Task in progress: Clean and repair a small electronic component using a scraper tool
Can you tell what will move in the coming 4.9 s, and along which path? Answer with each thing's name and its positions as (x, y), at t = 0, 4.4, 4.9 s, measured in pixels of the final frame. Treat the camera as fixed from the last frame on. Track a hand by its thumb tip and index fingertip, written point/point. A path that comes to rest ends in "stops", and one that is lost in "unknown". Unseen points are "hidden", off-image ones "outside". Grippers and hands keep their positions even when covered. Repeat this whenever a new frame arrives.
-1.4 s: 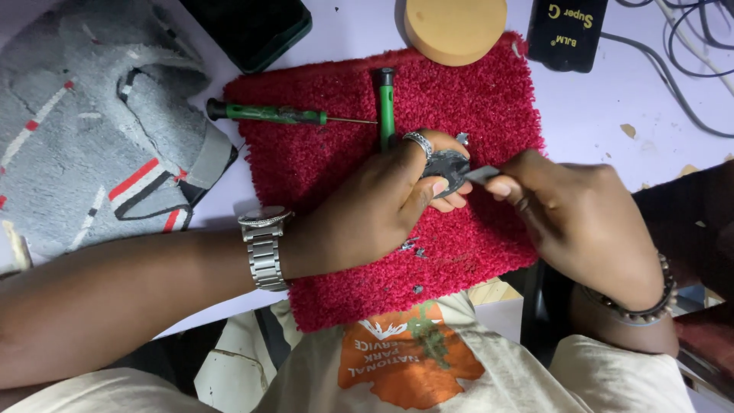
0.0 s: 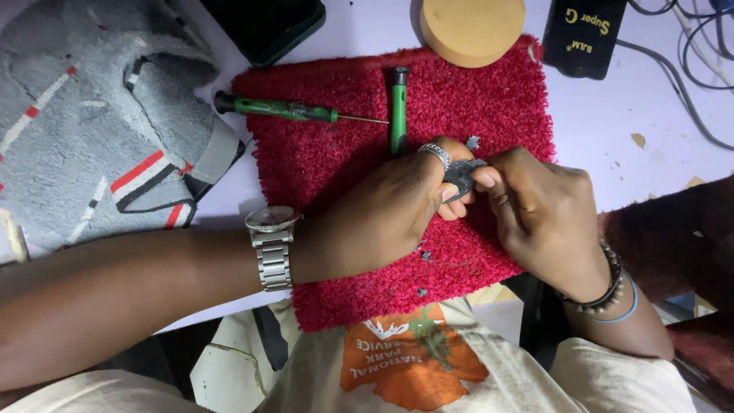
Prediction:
flat metal scraper blade: (479, 170) (496, 179) (500, 182)
left hand: (427, 192)/(452, 177) (454, 182)/(470, 154) (455, 186)/(475, 158)

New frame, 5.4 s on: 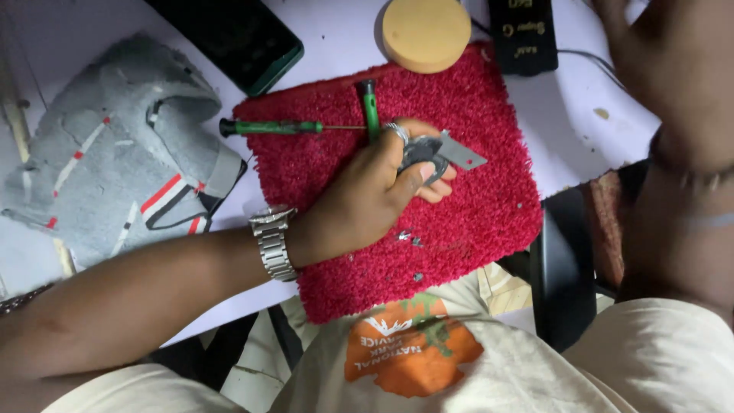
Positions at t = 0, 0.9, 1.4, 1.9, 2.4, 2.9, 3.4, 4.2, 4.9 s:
flat metal scraper blade: (461, 153) (448, 148) (450, 152) (450, 147) (446, 151) (442, 155) (435, 153) (439, 156) (442, 157)
right hand: outside/(621, 4) (464, 148)/(469, 166) (461, 148)/(466, 174) (467, 146)/(472, 166) (460, 152)/(465, 170) (451, 157)/(455, 176) (447, 156)/(454, 175) (453, 155)/(459, 179) (458, 159)/(463, 173)

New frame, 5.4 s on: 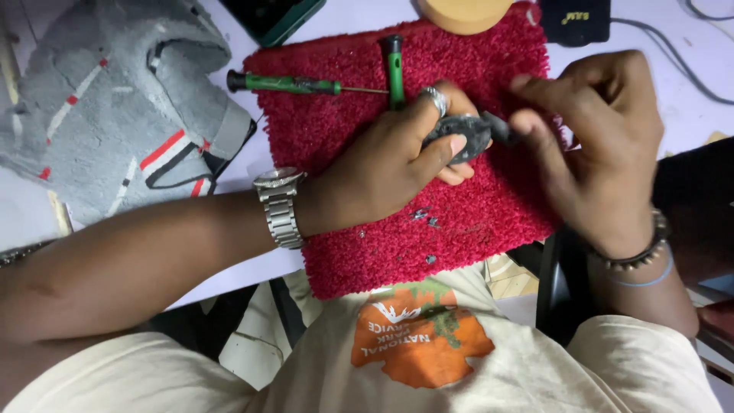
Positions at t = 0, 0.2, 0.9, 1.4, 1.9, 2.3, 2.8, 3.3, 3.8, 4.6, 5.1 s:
round dark electronic component: (461, 138) (462, 143) (458, 142) (459, 136) (461, 138) (456, 145) (455, 145) (455, 141) (458, 144) (470, 137) (470, 115)
green precision screwdriver: (396, 78) (396, 78) (396, 78) (396, 78) (396, 78) (396, 78) (396, 78) (396, 78) (396, 78) (396, 78) (404, 65)
left hand: (456, 136)/(470, 131) (466, 149)/(484, 126) (461, 148)/(472, 119) (458, 140)/(478, 122) (462, 153)/(483, 111) (460, 161)/(478, 116) (456, 155)/(475, 116) (451, 154)/(474, 114) (464, 165)/(473, 112) (465, 141)/(486, 117) (467, 121)/(504, 77)
right hand: (523, 112)/(522, 76) (490, 132)/(512, 87) (485, 143)/(493, 136) (556, 138)/(564, 132) (487, 143)/(504, 121) (475, 142)/(486, 129) (471, 141)/(488, 133) (465, 152)/(483, 141) (474, 139)/(487, 123) (548, 135)/(521, 143) (488, 150)/(502, 111)

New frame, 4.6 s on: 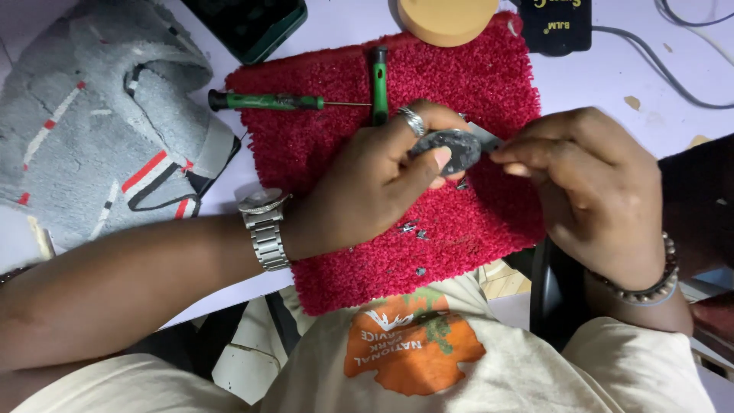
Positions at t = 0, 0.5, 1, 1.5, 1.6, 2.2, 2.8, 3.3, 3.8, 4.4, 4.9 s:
round dark electronic component: (450, 151) (448, 131) (436, 148) (437, 152) stops
flat metal scraper blade: (485, 138) (486, 142) (490, 144) (468, 146) (465, 146) (462, 151) (458, 151) (461, 146) (457, 146) (455, 149) (455, 141)
left hand: (444, 156)/(465, 132) (444, 139)/(480, 93) (439, 157)/(455, 129) (431, 153)/(455, 146) (432, 156)/(444, 149) (436, 165)/(449, 162) (433, 160)/(442, 155) (431, 153)/(439, 156) (431, 167)/(442, 161) (436, 169)/(438, 164) (434, 161)/(440, 153)
right hand: (527, 148)/(500, 156) (470, 161)/(483, 122) (501, 149)/(522, 145) (483, 160)/(478, 165) (478, 158)/(477, 162) (472, 163)/(476, 163) (471, 162)/(479, 158) (476, 161)/(480, 159) (472, 158)/(473, 161) (468, 158)/(483, 156) (473, 151)/(475, 154)

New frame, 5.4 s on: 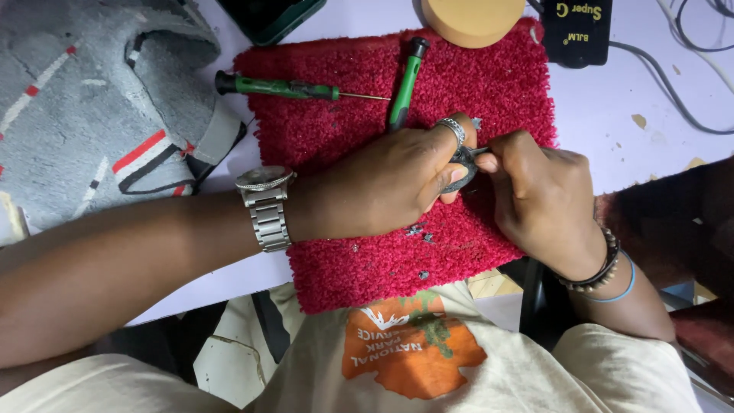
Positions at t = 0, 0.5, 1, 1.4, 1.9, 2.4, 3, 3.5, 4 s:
flat metal scraper blade: (482, 150) (478, 159) (478, 145) (487, 150) (503, 180) (517, 216) hidden hidden (492, 172)
left hand: (462, 170)/(459, 164) (453, 170)/(461, 163) (459, 172)/(454, 164) (457, 187)/(461, 160) (443, 185)/(460, 182) (456, 173)/(459, 164) (460, 175)/(460, 151) (449, 170)/(442, 165) (455, 172)/(453, 152)
right hand: (491, 157)/(494, 162) (475, 163)/(502, 162) (489, 158)/(489, 154) (473, 153)/(500, 163) (478, 172)/(492, 186) (487, 207)/(507, 227) (478, 170)/(496, 147) (470, 155)/(477, 147) (524, 116)/(514, 111)

